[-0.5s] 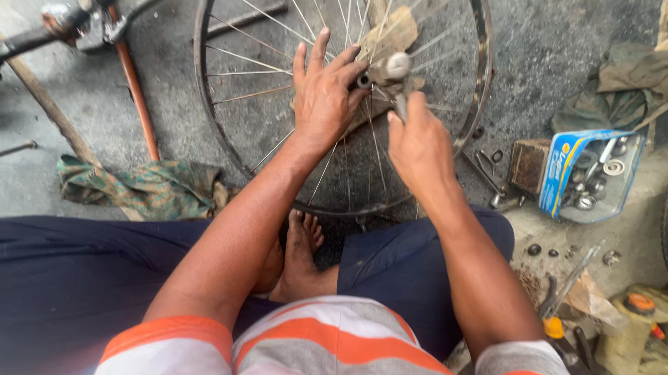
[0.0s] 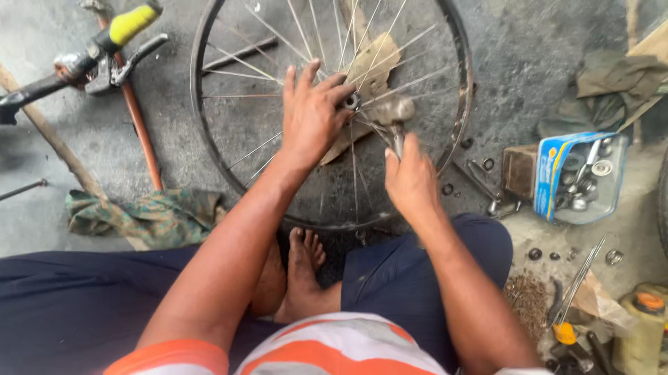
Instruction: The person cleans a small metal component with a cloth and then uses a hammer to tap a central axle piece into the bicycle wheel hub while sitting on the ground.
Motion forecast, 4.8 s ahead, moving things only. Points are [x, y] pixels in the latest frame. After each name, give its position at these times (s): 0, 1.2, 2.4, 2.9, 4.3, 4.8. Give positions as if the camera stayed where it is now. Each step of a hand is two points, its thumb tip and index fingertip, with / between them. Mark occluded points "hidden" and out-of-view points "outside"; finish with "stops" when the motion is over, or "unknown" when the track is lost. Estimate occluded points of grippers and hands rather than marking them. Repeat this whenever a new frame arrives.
metal hammer: [396, 127] [391, 112] [416, 104] [400, 130] [388, 111] [425, 102]
left hand: [353, 118]/[355, 89] [354, 118]/[350, 92] [346, 117]/[354, 93] [342, 120]/[350, 105] [346, 117]/[347, 93] [345, 115]/[353, 93]
right hand: [392, 154]/[406, 145] [386, 136]/[399, 127] [402, 139]/[417, 133] [392, 151]/[404, 144] [381, 131]/[398, 117] [409, 136]/[422, 124]

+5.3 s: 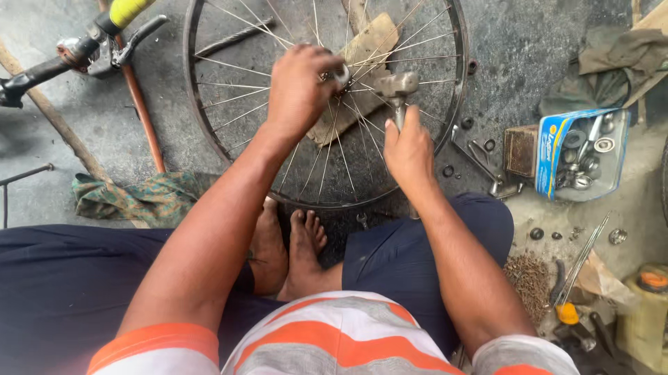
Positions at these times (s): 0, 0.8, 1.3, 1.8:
metal hammer: [400, 102] [384, 123] [369, 131] [381, 98]
left hand: [339, 81]/[339, 61] [341, 87]/[338, 63] [341, 97]/[338, 71] [347, 99]/[342, 72]
right hand: [391, 125]/[405, 117] [373, 130]/[380, 131] [358, 141]/[363, 141] [370, 122]/[383, 109]

